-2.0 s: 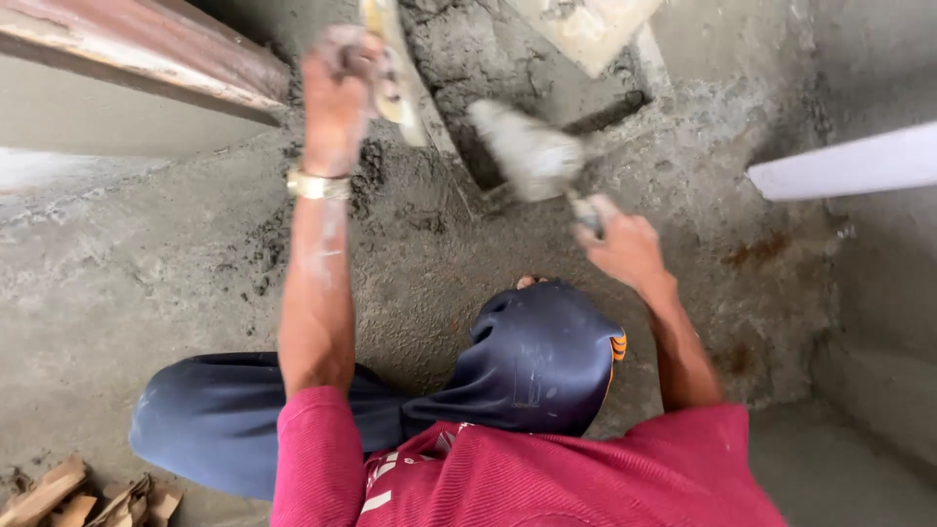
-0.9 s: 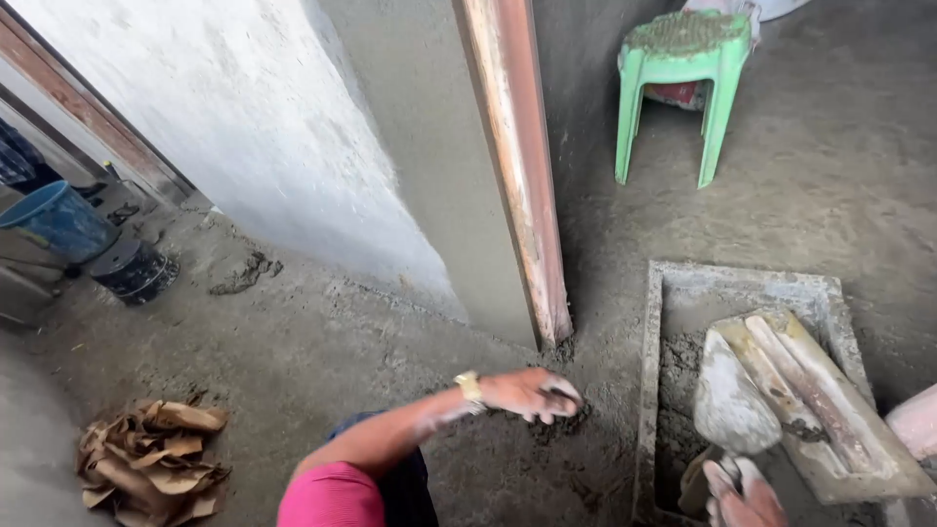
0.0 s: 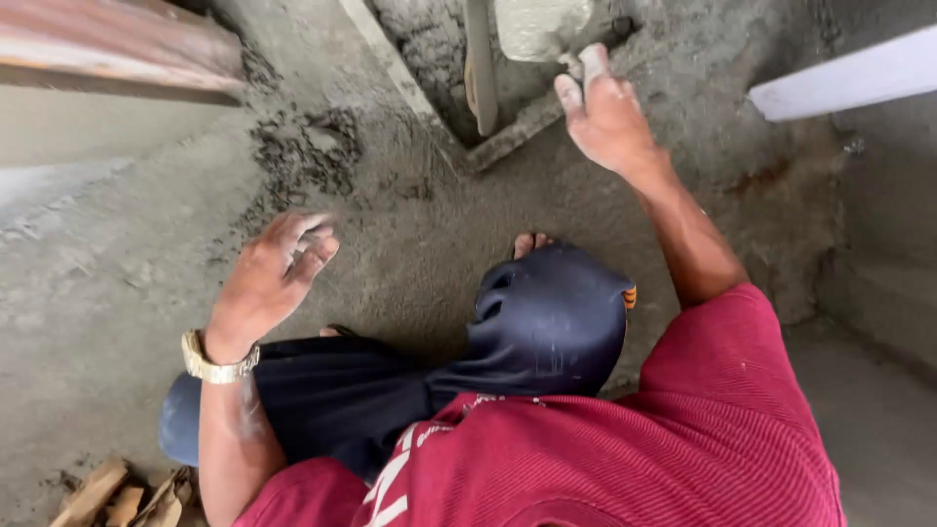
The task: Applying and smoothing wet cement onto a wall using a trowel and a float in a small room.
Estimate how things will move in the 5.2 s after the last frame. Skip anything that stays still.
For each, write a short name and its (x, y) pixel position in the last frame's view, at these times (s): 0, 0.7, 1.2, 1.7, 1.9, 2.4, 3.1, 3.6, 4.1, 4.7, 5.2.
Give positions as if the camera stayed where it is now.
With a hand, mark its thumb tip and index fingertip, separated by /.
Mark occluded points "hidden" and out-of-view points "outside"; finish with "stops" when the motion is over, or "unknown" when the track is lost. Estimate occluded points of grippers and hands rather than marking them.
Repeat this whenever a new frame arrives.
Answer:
pointed masonry trowel: (543, 25) (610, 112) (588, 92) hidden hidden hidden hidden hidden hidden hidden hidden
left hand: (326, 246)/(332, 218) (315, 251)/(329, 218) (313, 230)/(316, 211) (141, 273)/(174, 243) outside/(36, 364) outside outside outside outside outside outside
right hand: (564, 82)/(578, 75) (670, 189)/(670, 186) (559, 134)/(559, 143) outside/(545, 14) unknown

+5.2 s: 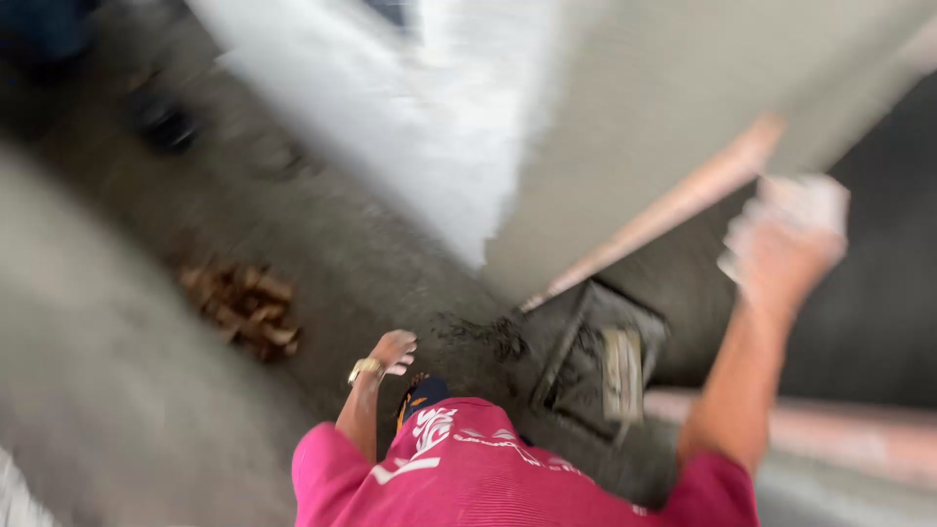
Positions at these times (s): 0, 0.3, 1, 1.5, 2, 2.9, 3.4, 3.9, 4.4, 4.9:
pointed masonry trowel: (827, 110) (816, 207) (441, 251) (442, 295) (433, 289) (415, 295) (418, 309) (405, 297) (451, 339) (564, 405)
left hand: (414, 346)/(412, 341) (396, 355)/(403, 349) (353, 284)/(358, 276) (94, 258)/(41, 272) outside (80, 145)/outside (210, 252)/(172, 259) (50, 262)/outside (365, 342)/(359, 330) (430, 319)/(426, 308)
right hand: (755, 204)/(770, 203) (816, 230)/(797, 228) (464, 292)/(469, 303) (467, 321)/(480, 334) (456, 314)/(471, 326) (438, 317)/(453, 323) (440, 326)/(462, 338) (432, 321)/(451, 331) (470, 360)/(486, 372) (569, 436)/(578, 442)

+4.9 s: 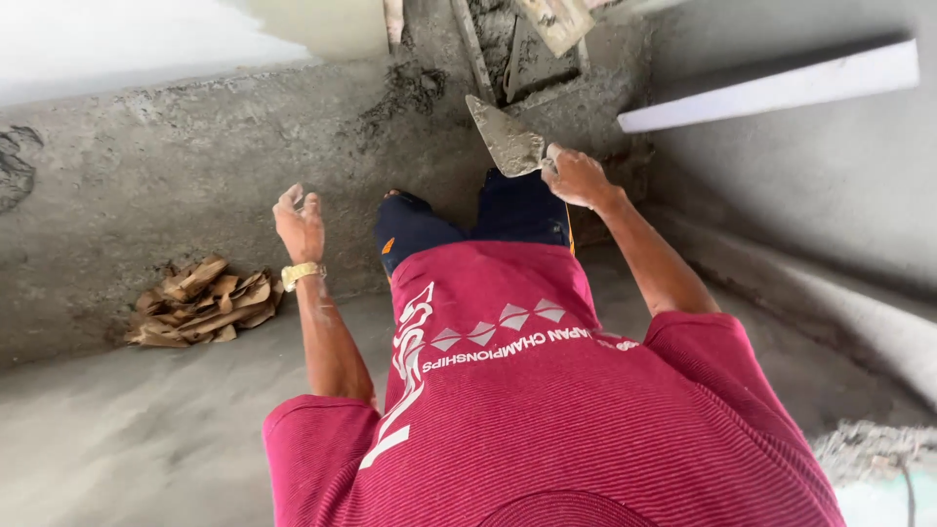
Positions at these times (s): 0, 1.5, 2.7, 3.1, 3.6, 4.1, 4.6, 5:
pointed masonry trowel: (508, 142) (437, 54) (410, 71) (359, 59) (387, 101) (412, 66) (405, 100) (421, 99)
left hand: (314, 196)/(298, 189) (348, 133)/(342, 133) (343, 141)/(334, 138) (336, 149)/(327, 145) (338, 148)/(323, 139) (353, 137)/(337, 125) (356, 138)/(343, 124) (355, 131)/(340, 117)
right hand: (535, 171)/(546, 160) (472, 82)/(462, 73) (449, 84)/(436, 77) (404, 85)/(389, 80) (428, 110)/(417, 103) (450, 92)/(441, 80) (439, 112)/(432, 104) (456, 123)/(447, 113)

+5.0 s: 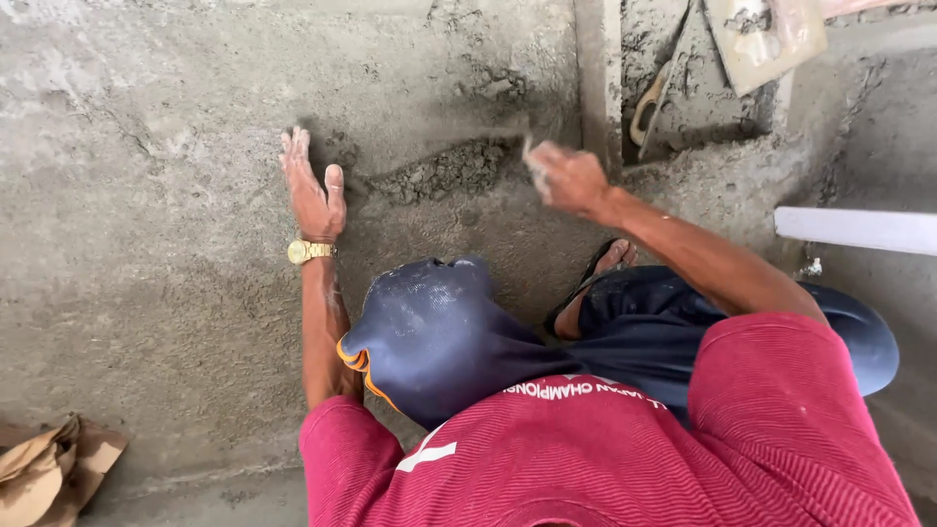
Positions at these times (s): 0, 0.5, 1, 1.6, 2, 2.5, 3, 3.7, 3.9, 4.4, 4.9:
pointed masonry trowel: (480, 120) (505, 108) (504, 131) (491, 154) (465, 172) (749, 86) (689, 64) (525, 176) (532, 101) (500, 138) (466, 178)
left hand: (335, 165)/(304, 128) (349, 160)/(324, 121) (356, 167)/(337, 127) (439, 170)/(434, 132) (463, 182)/(458, 138) (398, 189)/(400, 148) (358, 246)/(317, 219) (359, 218)/(307, 191) (368, 214)/(321, 179) (349, 260)/(314, 241) (378, 327)/(347, 316)
right hand: (539, 178)/(527, 156) (559, 172)/(550, 146) (552, 190)/(545, 154) (513, 228)/(516, 230) (469, 237)/(476, 225) (736, 115)/(739, 122) (669, 129)/(695, 77) (504, 246)/(522, 212) (526, 184)/(536, 147) (443, 105)/(412, 77) (518, 140)/(491, 140)

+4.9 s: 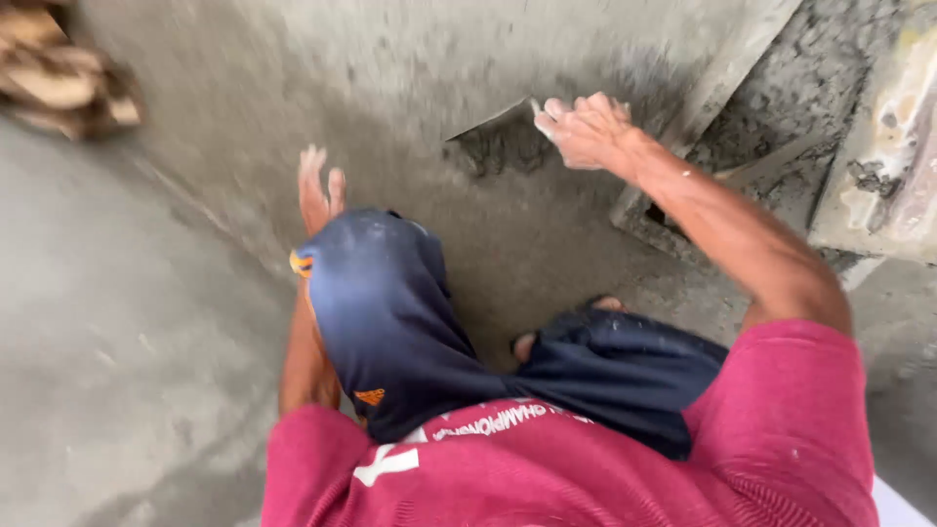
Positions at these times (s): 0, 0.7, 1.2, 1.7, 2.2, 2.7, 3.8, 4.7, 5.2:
pointed masonry trowel: (493, 123) (463, 13) outside (555, 72) (604, 152) (472, 175) (632, 116) (527, 172) (591, 168)
left hand: (334, 178)/(322, 153) (349, 101)/(316, 64) (366, 91)/(341, 51) (421, 133)/(410, 84) (451, 131)/(442, 84) (481, 164)/(469, 118) (463, 209)/(439, 139) (504, 161)/(505, 112) (524, 154)/(586, 99)
right hand: (557, 124)/(538, 109) (504, 101)/(503, 69) (510, 37)/outside (572, 153)/(570, 147) (589, 213)/(606, 224) (467, 226)/(478, 231) (590, 181)/(613, 150) (475, 231)/(493, 231) (537, 235)/(536, 237)

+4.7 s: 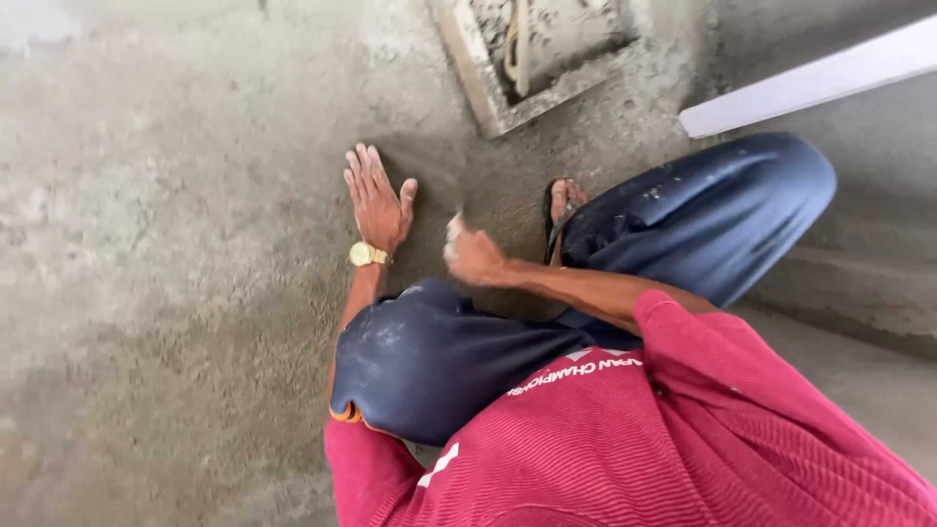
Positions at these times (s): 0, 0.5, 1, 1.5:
pointed masonry trowel: (427, 173) (494, 78) outside (581, 46)
left hand: (411, 177)/(369, 148) (467, 96)/(452, 17) (494, 69)/(506, 62) (516, 47)/(498, 50)
right hand: (448, 252)/(457, 237) (515, 168)/(516, 171) (644, 31)/(645, 35) (597, 129)/(591, 100)

